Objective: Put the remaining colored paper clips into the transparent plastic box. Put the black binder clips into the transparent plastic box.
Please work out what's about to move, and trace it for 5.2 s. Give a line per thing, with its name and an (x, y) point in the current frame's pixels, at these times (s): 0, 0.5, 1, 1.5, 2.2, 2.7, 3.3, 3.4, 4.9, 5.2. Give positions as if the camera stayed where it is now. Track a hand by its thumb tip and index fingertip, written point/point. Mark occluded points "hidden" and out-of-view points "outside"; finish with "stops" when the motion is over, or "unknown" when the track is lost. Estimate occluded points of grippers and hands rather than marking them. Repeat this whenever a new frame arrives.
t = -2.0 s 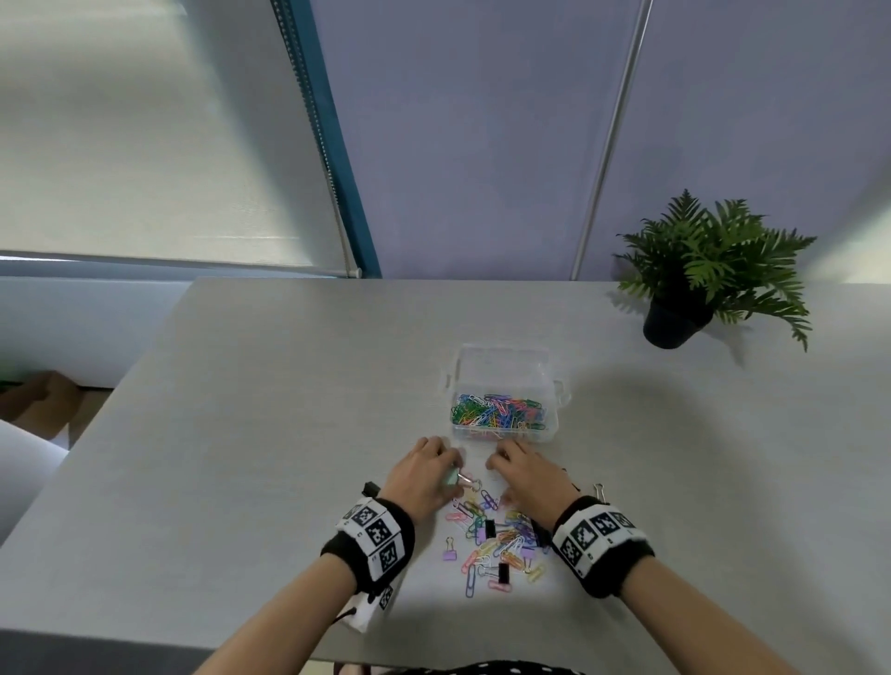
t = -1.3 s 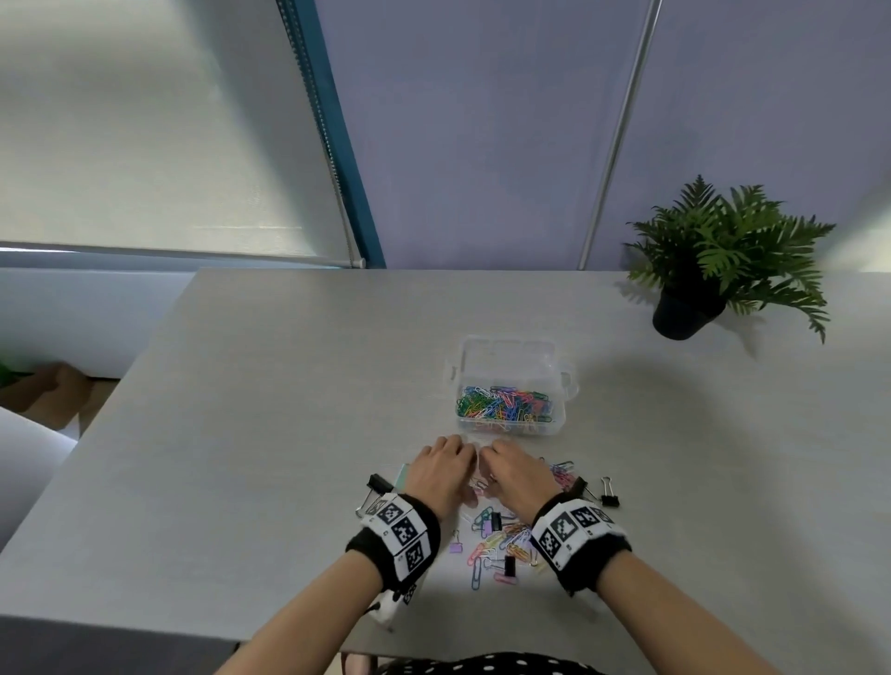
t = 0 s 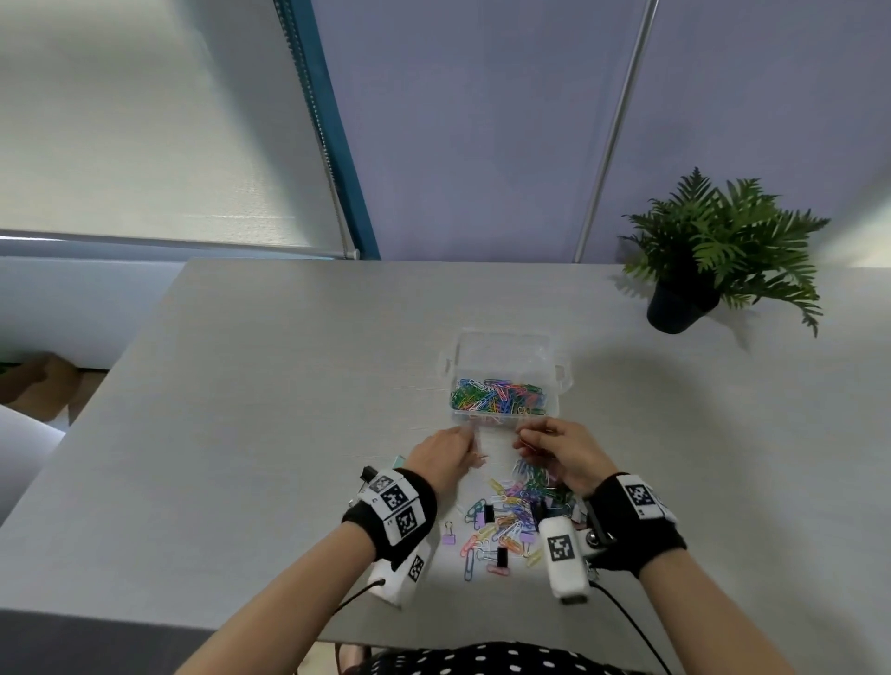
left hand: (481, 451)/(473, 453) (473, 384)/(479, 376) (440, 439)/(445, 443) (425, 447)/(436, 453) (431, 468)/(432, 473) (431, 486)/(453, 463) (477, 492)/(480, 492) (471, 495)/(476, 491) (440, 399)/(461, 399) (468, 509)/(474, 494)
right hand: (523, 435)/(517, 431) (526, 381)/(512, 378) (472, 475)/(479, 459) (470, 459)/(462, 455) (501, 483)/(491, 483) (508, 485)/(489, 480) (524, 472)/(516, 465) (520, 483)/(513, 476) (513, 427)/(504, 425) (501, 534)/(492, 505)

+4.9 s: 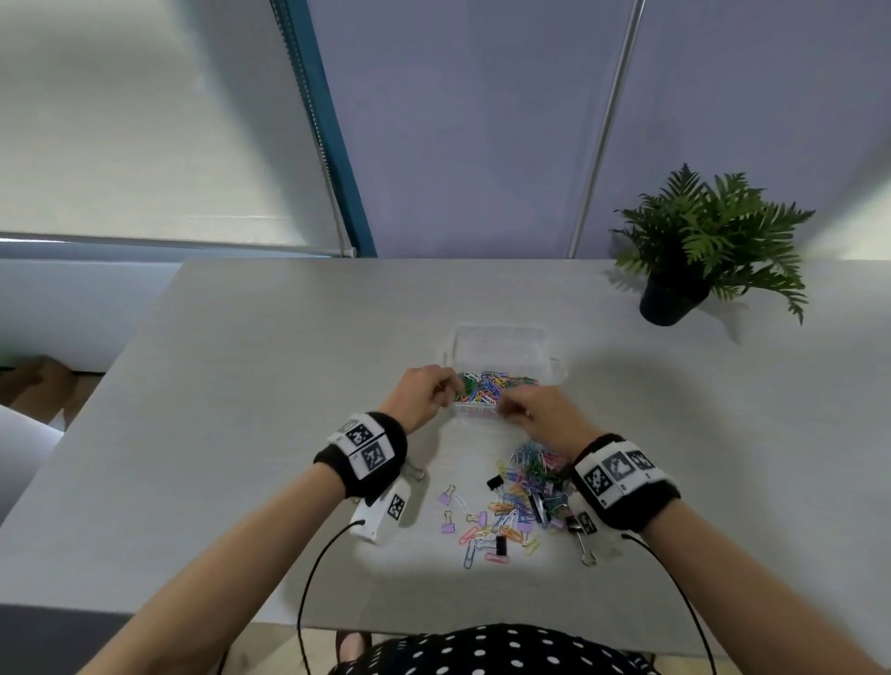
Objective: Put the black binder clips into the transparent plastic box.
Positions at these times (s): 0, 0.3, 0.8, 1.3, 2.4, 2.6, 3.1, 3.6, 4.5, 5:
small black binder clip: (494, 483) (483, 482) (470, 482) stops
small black binder clip: (501, 546) (501, 546) (496, 475) (490, 467) stops
bunch of colored paper clips: (518, 501) (518, 501) (526, 477) (533, 465) stops
left hand: (438, 391)/(458, 391) (466, 498)/(473, 483) (468, 480)/(465, 462) (465, 528)/(474, 504) (470, 553)/(513, 558) (480, 555)/(506, 562) (483, 559)/(492, 548) (490, 490)/(505, 473) (467, 411)/(467, 410) (469, 374)/(480, 378)
right hand: (509, 416)/(501, 415) (499, 521)/(490, 493) (506, 498)/(505, 481) (520, 474)/(520, 471) (519, 432)/(509, 421) (544, 543)/(532, 541) (562, 588)/(548, 562) (570, 597)/(556, 562) (527, 576)/(522, 527) (525, 541)/(520, 513)

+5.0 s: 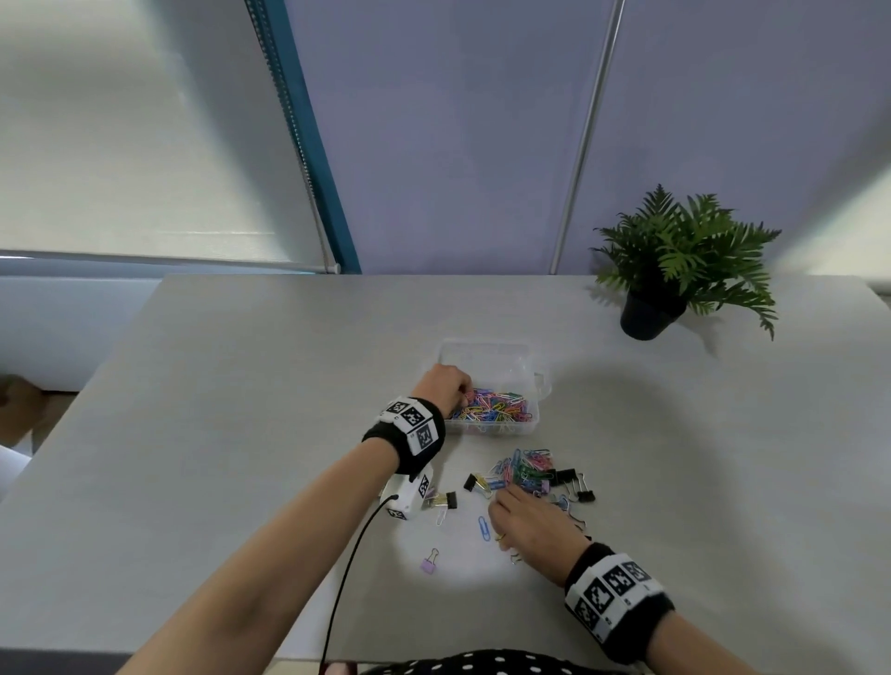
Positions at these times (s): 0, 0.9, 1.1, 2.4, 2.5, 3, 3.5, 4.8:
small black binder clip: (471, 483) (471, 483) (468, 484) (460, 456) stops
left hand: (454, 391)/(465, 395) (429, 460)/(436, 460) (430, 463)/(436, 454) (425, 502)/(428, 486) (424, 498)/(429, 487) (399, 493)/(403, 492) (404, 513)/(413, 516) (452, 461)/(455, 458)
right hand: (512, 561)/(507, 532) (492, 387)/(494, 384) (465, 501)/(481, 490) (438, 520)/(442, 489) (437, 523)/(439, 499) (478, 506)/(467, 498) (489, 544)/(485, 531) (511, 475)/(505, 476)

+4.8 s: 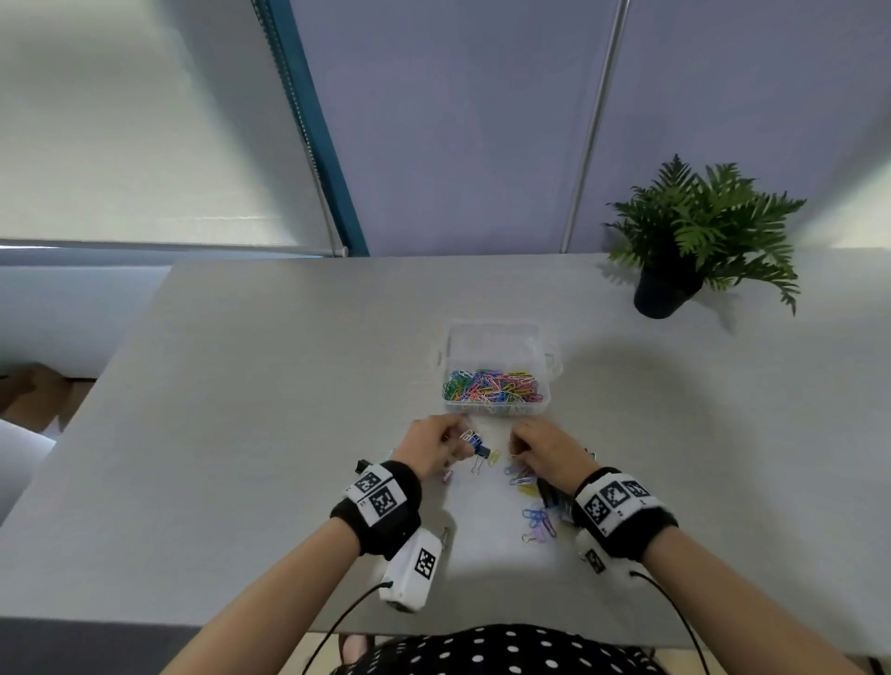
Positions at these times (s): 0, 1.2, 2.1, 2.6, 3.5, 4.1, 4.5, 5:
large black binder clip: hidden (539, 472) hidden hidden (534, 506) stops
bunch of colored paper clips: (526, 479) (530, 451) (481, 488) (481, 488) (481, 488) (481, 488) (463, 493) (479, 484)
left hand: (462, 441)/(466, 438) (511, 470)/(519, 443) (464, 433)/(467, 431) (481, 369)/(480, 371) (444, 463)/(457, 468) (451, 488)/(448, 447) (454, 483)/(462, 456) (454, 478)/(464, 455)
right hand: (522, 455)/(516, 456) (549, 487)/(535, 444) (482, 501)/(486, 454) (493, 480)/(485, 482) (503, 420)/(498, 414) (493, 474)/(491, 452) (470, 504)/(468, 464) (488, 484)/(481, 471)

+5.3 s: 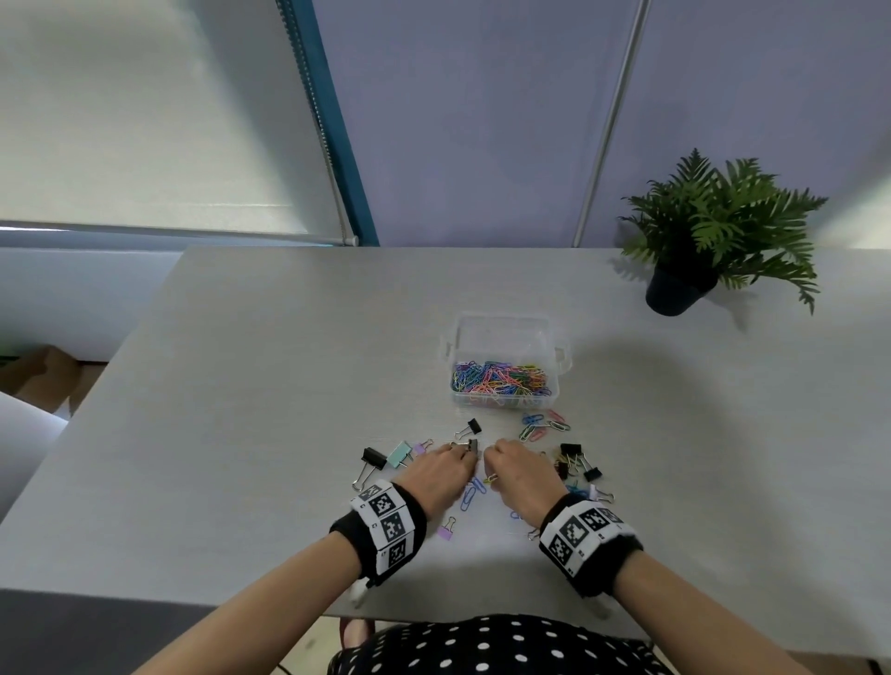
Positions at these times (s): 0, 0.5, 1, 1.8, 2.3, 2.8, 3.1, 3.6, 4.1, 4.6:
large black binder clip: (542, 498) (542, 498) (542, 498) (527, 481) (470, 489) (419, 496) stops
large black binder clip: (594, 514) (594, 514) (594, 514) (567, 502) (581, 508) stops
bunch of colored paper clips: (490, 477) (535, 395) (535, 379) (504, 379) stops
left hand: (461, 469)/(473, 454) (465, 395)/(471, 392) (464, 371)/(476, 355) (519, 472)/(534, 457) (434, 507)/(450, 481) (501, 499)/(505, 463) (509, 482)/(508, 467) (475, 448)/(475, 440) (473, 367)/(485, 357) (475, 465)/(479, 452)
right hand: (492, 473)/(487, 463) (529, 401)/(534, 393) (543, 386)/(535, 377) (562, 504)/(554, 457) (555, 478)/(550, 468) (541, 485)/(534, 453) (548, 484)/(540, 466) (542, 457)/(539, 449) (525, 358)/(525, 358) (530, 451)/(526, 444)

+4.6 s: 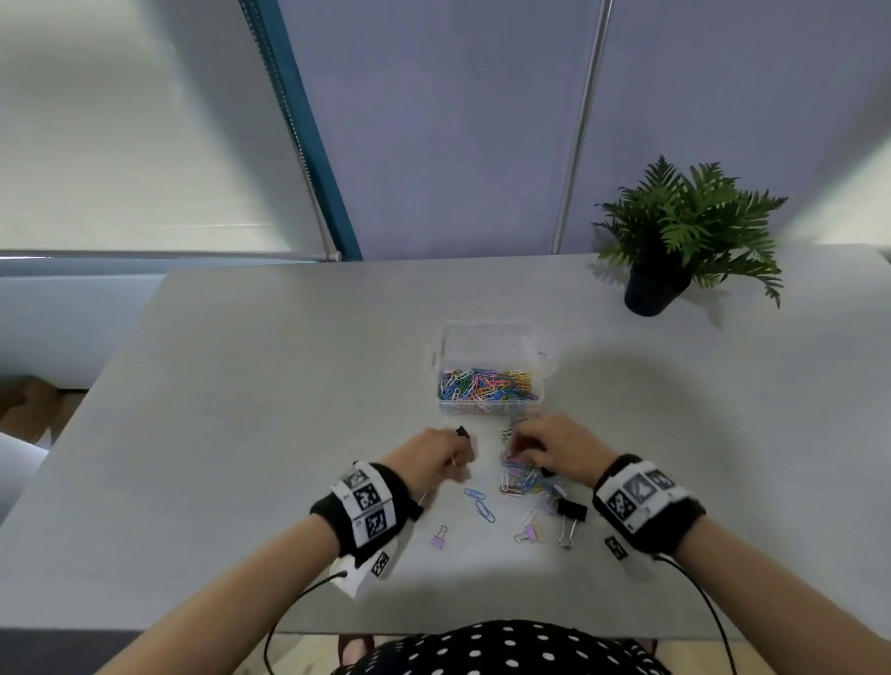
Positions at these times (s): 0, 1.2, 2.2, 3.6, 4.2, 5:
left hand: (464, 472)/(468, 459) (490, 493)/(487, 484) (461, 371)/(477, 369) (514, 438)/(521, 408) (482, 444)/(482, 440) (443, 365)/(468, 360)
right hand: (517, 455)/(513, 448) (539, 509)/(531, 489) (520, 375)/(508, 372) (532, 437)/(535, 416) (530, 446)/(528, 444) (550, 374)/(532, 375)

